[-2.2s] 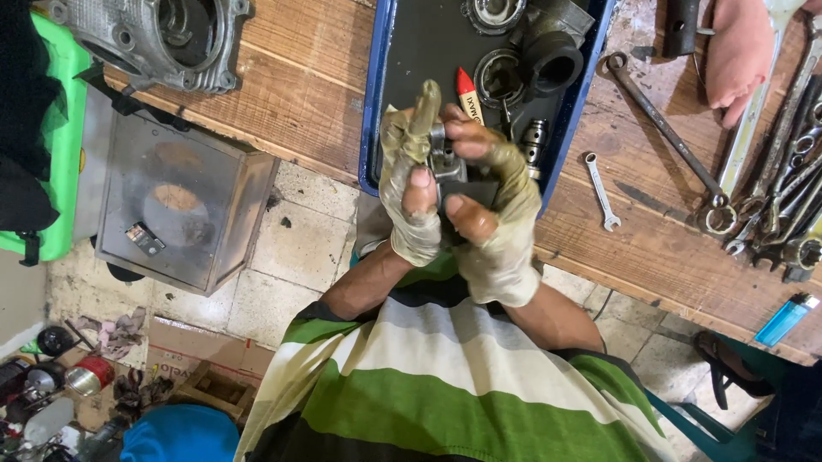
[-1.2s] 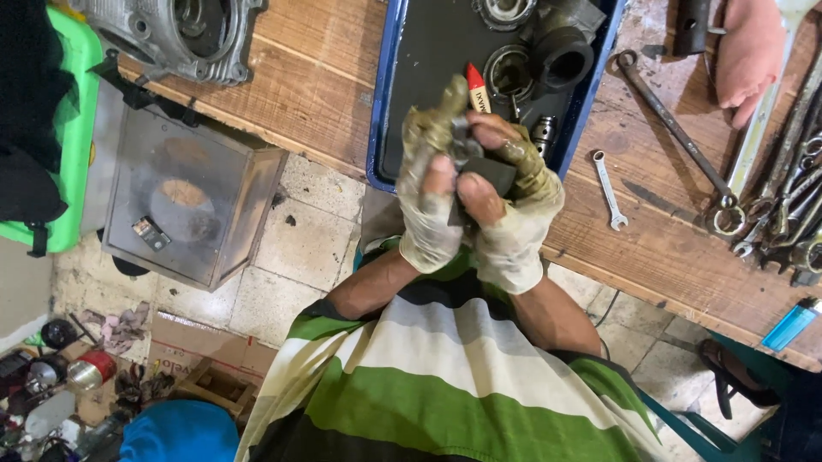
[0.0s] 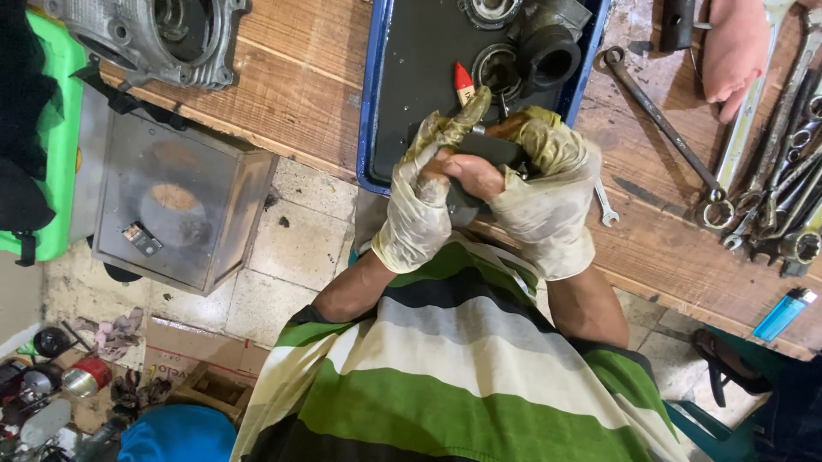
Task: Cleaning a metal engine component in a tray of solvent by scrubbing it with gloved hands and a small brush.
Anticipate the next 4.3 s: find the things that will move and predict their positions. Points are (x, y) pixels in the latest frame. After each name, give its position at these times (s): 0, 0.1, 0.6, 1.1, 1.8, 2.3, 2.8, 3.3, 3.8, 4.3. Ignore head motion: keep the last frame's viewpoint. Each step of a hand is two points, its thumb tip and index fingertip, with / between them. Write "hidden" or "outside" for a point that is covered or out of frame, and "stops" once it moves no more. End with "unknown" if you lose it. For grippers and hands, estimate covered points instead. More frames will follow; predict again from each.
round gray metal engine cover: (462, 186) (461, 193) (440, 181) (445, 208) (449, 202) (462, 201) (462, 201) (450, 134) (468, 145) (491, 189)
dark piece of sandpaper: (489, 153) (488, 154) (553, 127) (484, 164) (507, 180) (507, 143) (507, 151) (503, 195) (523, 178) (585, 231)
left hand: (435, 174)/(429, 160) (441, 172)/(417, 155) (418, 145)/(470, 142) (442, 159)/(482, 184) (441, 153)/(478, 173) (462, 148)/(475, 161) (461, 159)/(481, 165) (424, 114)/(445, 89) (450, 127)/(454, 81) (465, 163)/(522, 157)
right hand: (491, 154)/(456, 155) (470, 155)/(452, 154) (493, 144)/(505, 121) (460, 172)/(472, 144) (507, 187)/(510, 167) (473, 157)/(482, 151) (460, 153)/(465, 149) (520, 169)/(524, 149) (509, 200)/(536, 159) (560, 257)/(590, 207)

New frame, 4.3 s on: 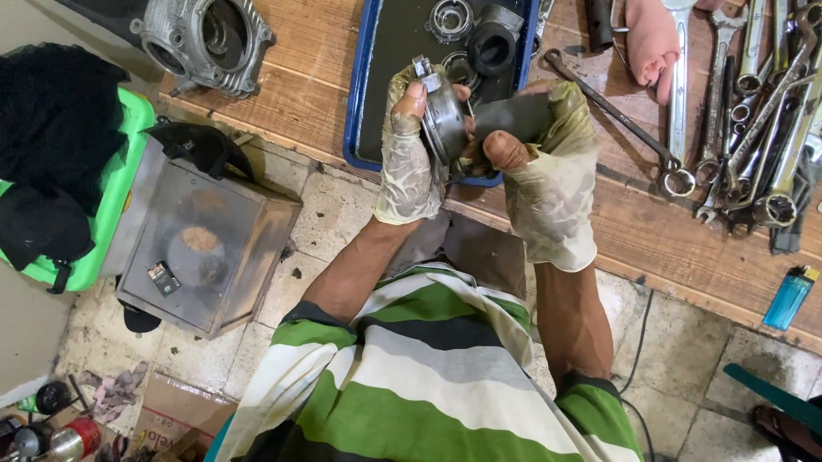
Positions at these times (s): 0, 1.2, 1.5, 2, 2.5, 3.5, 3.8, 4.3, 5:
round gray metal engine cover: (442, 118) (478, 96) (480, 53) (469, 31) (464, 33) (451, 37) (451, 45) stops
dark piece of sandpaper: (511, 119) (532, 96) (534, 48) (509, 53) (485, 49) (495, 45) (500, 47) (488, 43) (493, 50)
left hand: (413, 84)/(467, 93) (475, 40)/(480, 31) (488, 16)/(488, 2) outside outside/(456, 6) outside/(464, 4) outside/(461, 4) (442, 6)/(453, 4) (442, 5)/(457, 10)
right hand: (488, 135)/(518, 108) (493, 86)/(512, 63) (507, 47)/(525, 47) (484, 47)/(506, 44) (463, 34)/(476, 45) (451, 42)/(475, 39) (458, 45)/(472, 57) (447, 29)/(472, 37) (456, 31)/(472, 44)

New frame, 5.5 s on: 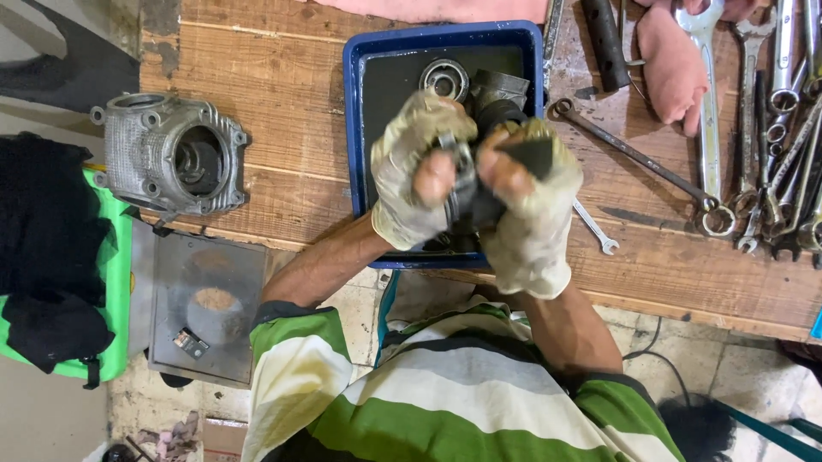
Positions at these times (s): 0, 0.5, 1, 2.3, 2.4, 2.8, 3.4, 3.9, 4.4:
round gray metal engine cover: (462, 180) (457, 176) (458, 183) (451, 165) (454, 169) (461, 176) (460, 190) (454, 198) (465, 200)
dark piece of sandpaper: (524, 159) (513, 195) (521, 176) (493, 153) (505, 171) (516, 169) (524, 170) (512, 151) (534, 171)
left hand: (451, 140)/(463, 116) (435, 155)/(444, 115) (439, 157)/(456, 131) (444, 124)/(461, 120) (456, 119)/(473, 115) (463, 122)/(482, 134) (461, 129)/(477, 144) (470, 125)/(473, 144) (481, 131)/(479, 155)
right hand: (470, 172)/(491, 174) (480, 180)/(500, 173) (472, 167)/(484, 169) (451, 154)/(485, 143) (457, 163)/(488, 146) (469, 168)/(495, 148) (492, 167)/(483, 160) (488, 172)/(491, 158) (492, 177)/(509, 160)

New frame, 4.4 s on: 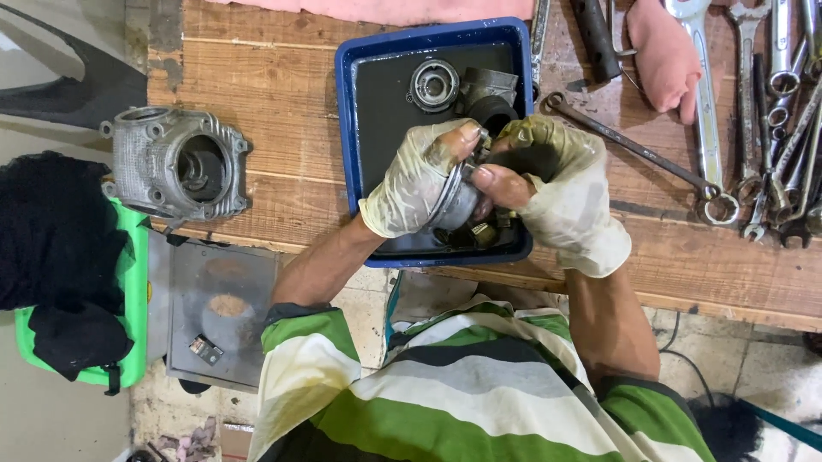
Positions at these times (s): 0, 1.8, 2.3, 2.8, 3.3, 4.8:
round gray metal engine cover: (459, 195) (415, 84) (417, 87) (400, 93) (417, 89) (424, 103)
dark piece of sandpaper: (524, 162) (422, 201) (435, 87) (428, 188) (435, 198) (440, 120)
left hand: (471, 125)/(470, 149) (398, 48)/(396, 26) (393, 75)/(407, 40) (367, 37)/(400, 33) (387, 46)/(416, 32) (401, 60)/(435, 59)
right hand: (483, 170)/(499, 153) (417, 214)/(435, 188) (398, 86)/(439, 87) (427, 183)/(432, 178) (427, 177)/(447, 175) (433, 140)/(433, 93)

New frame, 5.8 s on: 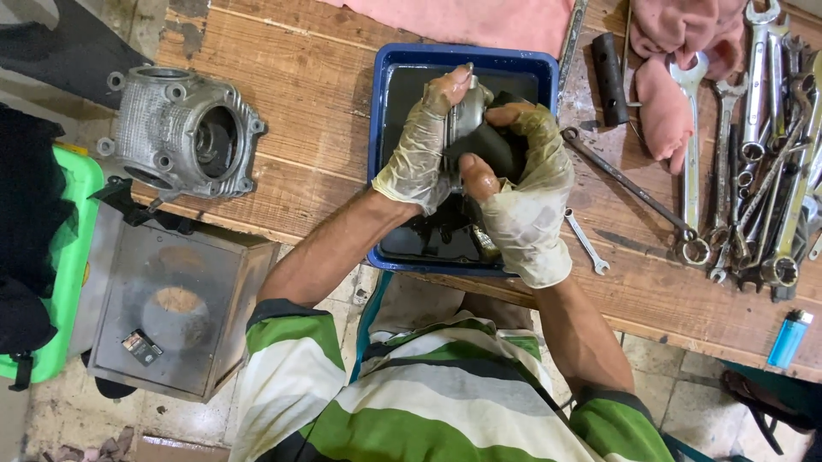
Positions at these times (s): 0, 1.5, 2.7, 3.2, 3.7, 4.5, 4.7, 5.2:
round gray metal engine cover: (465, 118) (475, 140) (471, 134) (465, 130) (464, 130) (479, 148) stops
dark piece of sandpaper: (485, 149) (551, 111) (549, 137) (492, 132) (501, 133) (528, 124) (522, 149) (515, 168)
left hand: (451, 89)/(470, 69) (479, 99)/(496, 92) (459, 79)/(471, 72) (443, 95)/(463, 66) (446, 89)/(462, 61) (489, 104)/(495, 104) (487, 104)/(490, 93) (488, 105)/(492, 113)
right hand: (475, 154)/(495, 118) (522, 123)/(565, 90) (549, 156)/(562, 141) (471, 150)/(529, 100) (478, 141)/(504, 118) (501, 137)/(518, 132) (495, 153)/(509, 151) (492, 164)/(518, 167)

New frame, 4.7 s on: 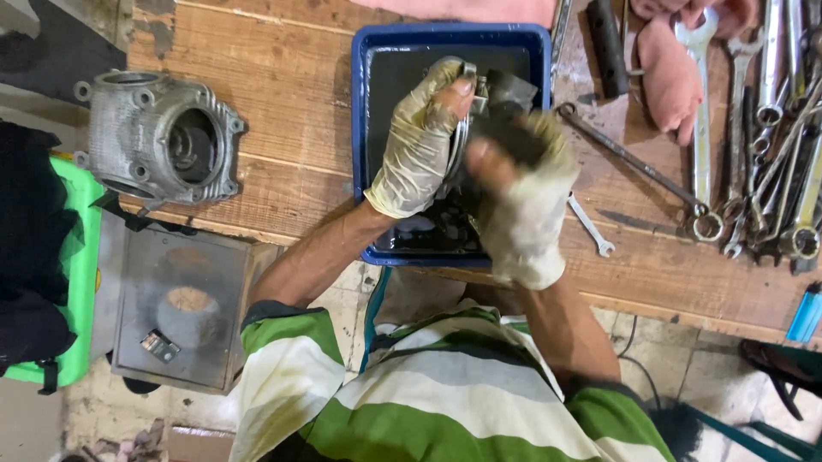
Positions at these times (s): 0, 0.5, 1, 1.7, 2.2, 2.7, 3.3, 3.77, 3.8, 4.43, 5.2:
round gray metal engine cover: (462, 131) (468, 131) (467, 144) (465, 185) (470, 161) (466, 158) (463, 143) (469, 142) (468, 142) (463, 138) (465, 115)
dark piece of sandpaper: (505, 137) (500, 158) (505, 169) (538, 141) (525, 175) (522, 173) (503, 156) (483, 192) (483, 192) (483, 190) (475, 142)
left hand: (467, 89)/(471, 75) (469, 89)/(476, 96) (468, 99)/(474, 85) (489, 123)/(475, 147) (479, 112)/(486, 117) (467, 107)/(480, 110) (460, 103)/(471, 101) (457, 91)/(465, 115) (458, 92)/(465, 115) (456, 89)/(469, 110) (443, 83)/(466, 92)
right hand: (475, 144)/(492, 140) (474, 155)/(504, 156) (477, 163)/(502, 164) (505, 153)/(524, 140) (492, 171)/(523, 164) (481, 160)/(501, 151) (464, 163)/(502, 140) (454, 192)/(491, 184) (456, 184)/(491, 177) (454, 182)/(480, 168) (444, 193)/(461, 132)

